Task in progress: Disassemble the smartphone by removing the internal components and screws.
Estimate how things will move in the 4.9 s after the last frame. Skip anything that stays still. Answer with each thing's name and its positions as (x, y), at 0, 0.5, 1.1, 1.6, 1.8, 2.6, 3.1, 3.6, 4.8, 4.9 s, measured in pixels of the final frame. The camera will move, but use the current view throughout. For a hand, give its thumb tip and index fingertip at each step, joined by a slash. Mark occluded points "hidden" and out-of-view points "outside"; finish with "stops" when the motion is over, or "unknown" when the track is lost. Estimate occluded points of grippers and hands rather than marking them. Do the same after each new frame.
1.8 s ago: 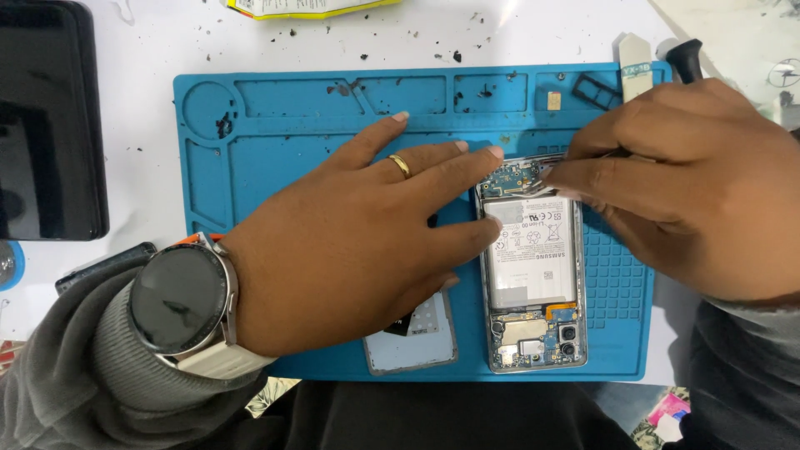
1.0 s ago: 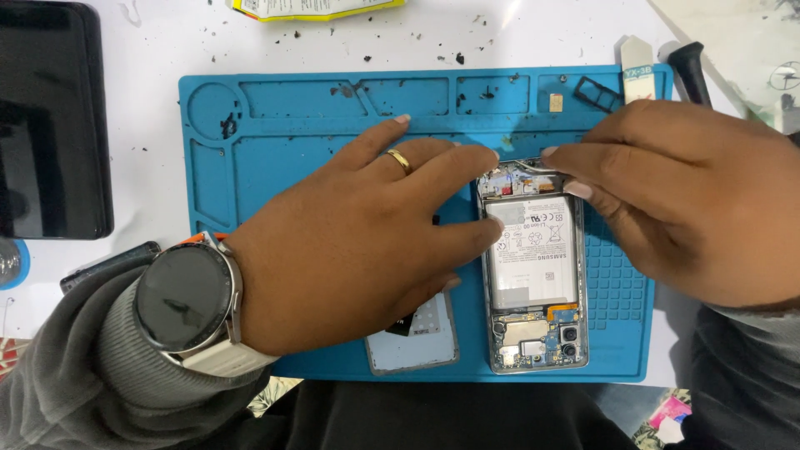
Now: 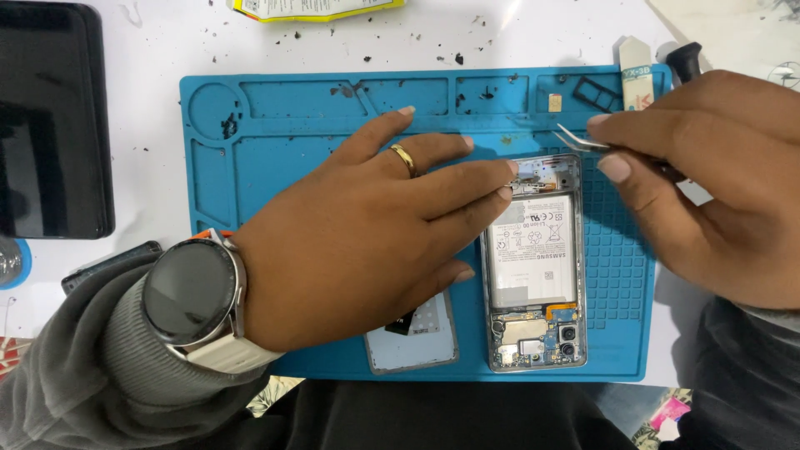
curved metal tweezers: (588, 146) (570, 179) (453, 348) (646, 112) (610, 125) (579, 177) (594, 162) (625, 155) (713, 77) (779, 33)
opened smartphone body with battery: (534, 264) (534, 264) (534, 264) (534, 264) (534, 264) (534, 264) (532, 262) (529, 258) (548, 195) (547, 166)
small charging circuit board: (522, 177) (519, 179) (419, 326) stops
blue motherboard: (532, 337) (532, 337) (532, 337) (532, 337) (532, 337) (532, 337) (534, 336) (535, 333) (624, 266) (643, 240)
square camera module: (568, 334) (568, 334) (568, 334) (568, 334) (568, 334) (568, 334) (567, 332) (569, 327) (653, 241) (677, 202)
left hand: (460, 274)/(499, 196) (454, 271)/(492, 198) (454, 177)/(430, 163) (453, 258)/(484, 202) (446, 268)/(486, 198) (447, 269)/(493, 212) (450, 280)/(484, 248) (445, 282)/(481, 250) (431, 148)/(473, 61) (416, 119)/(444, 22)
right hand: (616, 182)/(604, 120) (573, 203)/(567, 175) (458, 314)/(445, 312) (622, 139)/(629, 97) (615, 144)/(604, 99) (588, 193)/(586, 162) (588, 180)/(585, 132) (596, 185)/(590, 154) (680, 102)/(619, 94) (740, 56)/(674, 65)

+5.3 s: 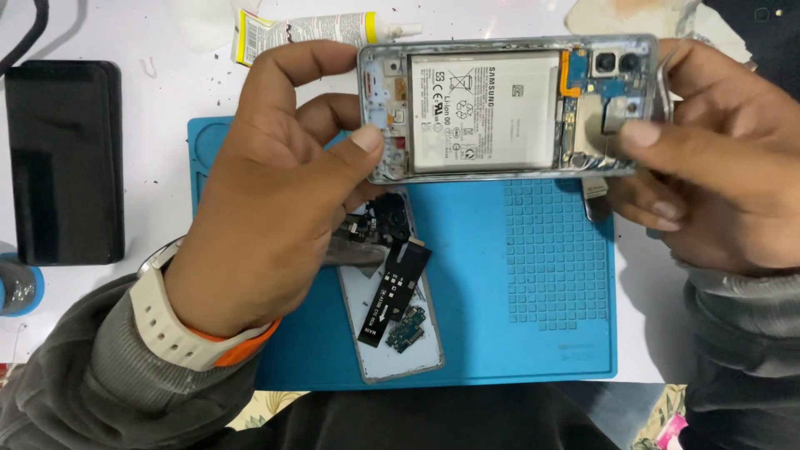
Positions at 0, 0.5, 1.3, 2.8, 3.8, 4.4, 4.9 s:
curved metal tweezers: (665, 87) outside (582, 156) (550, 160) (543, 174) (553, 164) (550, 171)
opened smartphone body with battery: (506, 110) (611, 131) (527, 266) (501, 259) (489, 260) stops
blue motherboard: (608, 103) (683, 48) (522, 194) (491, 191) (488, 198) stops
square camera module: (605, 63) (653, 17) (489, 199) (467, 192) hidden (457, 209) (457, 209)
light blue phone back cover: (395, 335) (395, 335) (421, 340) (414, 328) stops
black midframe cover with foil: (375, 222) (375, 215) (376, 206) (384, 187) stops
left hand: (375, 132)/(352, 68) (440, 203)/(438, 207) (403, 383)/(462, 317) (422, 331)/(462, 265) (433, 275)/(451, 199) (440, 275)/(443, 206) (440, 273)/(443, 198)
right hand: (625, 140)/(622, 93) (744, 59)/(666, 19) (545, 171)/(504, 159) (524, 168)/(520, 151) (526, 187)/(517, 149) (595, 186)/(569, 147) (586, 185)/(565, 164)

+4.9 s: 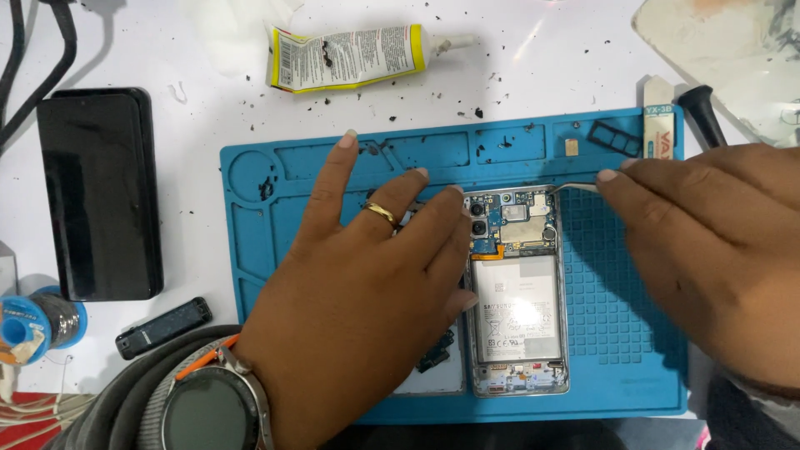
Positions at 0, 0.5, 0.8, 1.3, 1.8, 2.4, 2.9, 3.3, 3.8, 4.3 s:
curved metal tweezers: (582, 186) (588, 203) (588, 210) (592, 241) (565, 259) (560, 252) (565, 250) (587, 244) (551, 263) (551, 277)
left hand: (464, 297)/(466, 218) (464, 300)/(469, 219) (467, 306)/(470, 221) (464, 302)/(467, 224) (466, 302)/(467, 219) (461, 301)/(468, 213) (443, 296)/(455, 280) (450, 301)/(455, 281) (435, 292)/(457, 267) (452, 295)/(469, 262)
right hand: (624, 202)/(600, 178) (652, 205)/(606, 191) (665, 205)/(606, 197) (628, 262)/(610, 222) (586, 279)/(578, 249) (591, 266)/(577, 235) (584, 269)/(595, 231) (577, 282)/(592, 204) (551, 260)/(548, 202) (565, 268)/(551, 215)

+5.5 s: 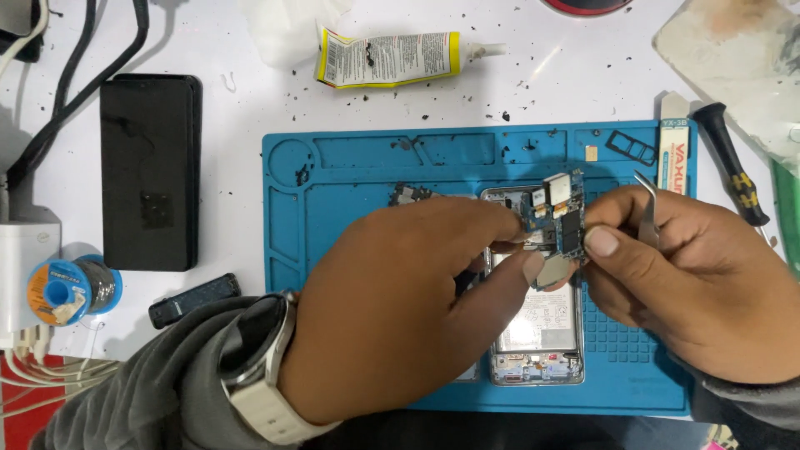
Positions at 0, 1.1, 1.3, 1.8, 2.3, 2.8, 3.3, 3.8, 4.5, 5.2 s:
curved metal tweezers: (650, 202) (720, 140) (655, 169) (588, 250) (561, 274) (554, 270) (560, 282) (553, 272) (552, 267) (546, 268)
blue motherboard: (558, 228) (477, 189) (497, 246) (504, 258) (503, 254) (502, 251) (505, 259) (502, 253) (499, 251) (493, 253)
square camera module: (560, 190) (512, 160) (534, 219) (542, 241) (546, 239) (542, 235) (546, 244) (540, 232) (535, 227) (530, 233)
left hand: (529, 265)/(502, 279) (460, 193)/(487, 177) (489, 238)/(484, 238) (501, 264)/(515, 273) (510, 278)/(537, 263) (506, 274)/(527, 270) (506, 279)/(523, 270) (506, 286)/(521, 279) (499, 280)/(517, 251) (497, 277)/(516, 262)
right hand: (597, 232)/(585, 254) (734, 154)/(622, 150) (661, 194)/(617, 134) (609, 265)/(583, 223) (588, 306)/(566, 255) (591, 298)/(566, 261) (610, 318)/(575, 274) (603, 312)/(571, 263) (580, 296)/(562, 249) (574, 293)/(558, 250)

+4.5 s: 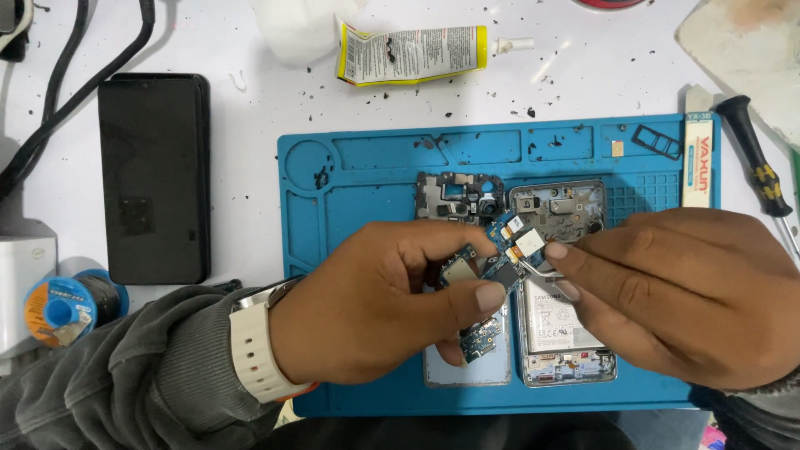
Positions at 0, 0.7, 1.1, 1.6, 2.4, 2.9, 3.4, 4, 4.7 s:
curved metal tweezers: (545, 275) (539, 276) (537, 280) (525, 293) (542, 253) (470, 271) (496, 321) (537, 252) (518, 258)
blue motherboard: (495, 267) (491, 269) (492, 274) (473, 281) (429, 203) (422, 184) (435, 197) (467, 253) (470, 270)
square camera module: (530, 243) (527, 248) (528, 250) (520, 268) (474, 242) (447, 227) (458, 258) hidden hidden
black midframe cover with foil: (460, 201) (460, 201) (460, 201) (460, 201) (460, 201) (460, 201) (462, 235) (453, 222) (453, 222)
left hand: (494, 293)/(510, 260) (493, 291)/(510, 271) (488, 292)/(511, 264) (485, 296)/(493, 307) (412, 207)/(424, 205) (407, 192)/(420, 182) (430, 206)/(445, 203) (467, 261)/(474, 263) (475, 288)/(467, 310)
right hand: (573, 303)/(555, 257) (567, 299)/(551, 258) (560, 300)/(550, 265) (553, 319)/(533, 279) (541, 274)/(533, 230) (457, 297)/(459, 239) (485, 324)/(477, 269) (566, 279)/(545, 220) (557, 273)/(527, 232)

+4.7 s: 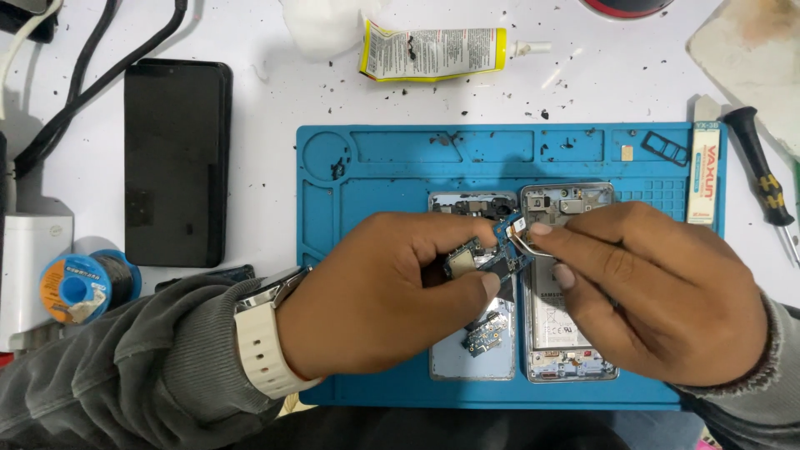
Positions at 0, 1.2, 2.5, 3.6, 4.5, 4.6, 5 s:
curved metal tweezers: (535, 252) hidden (515, 265) (501, 270) (586, 213) (592, 209) (617, 188)
blue motherboard: (490, 260) (490, 259) (495, 265) (481, 293) (491, 238) (471, 210) (480, 239)
left hand: (495, 279)/(486, 299) (504, 281)/(499, 287) (504, 274)/(524, 265) (475, 244)/(485, 273) (448, 199)/(484, 165) (429, 176)/(461, 113) (489, 240)/(505, 197)
right hand: (573, 268)/(545, 227) (547, 280)/(525, 235) (564, 280)/(520, 250) (547, 288)/(507, 255) (584, 232)/(581, 188) (589, 237)/(590, 184) (616, 208)/(618, 162)

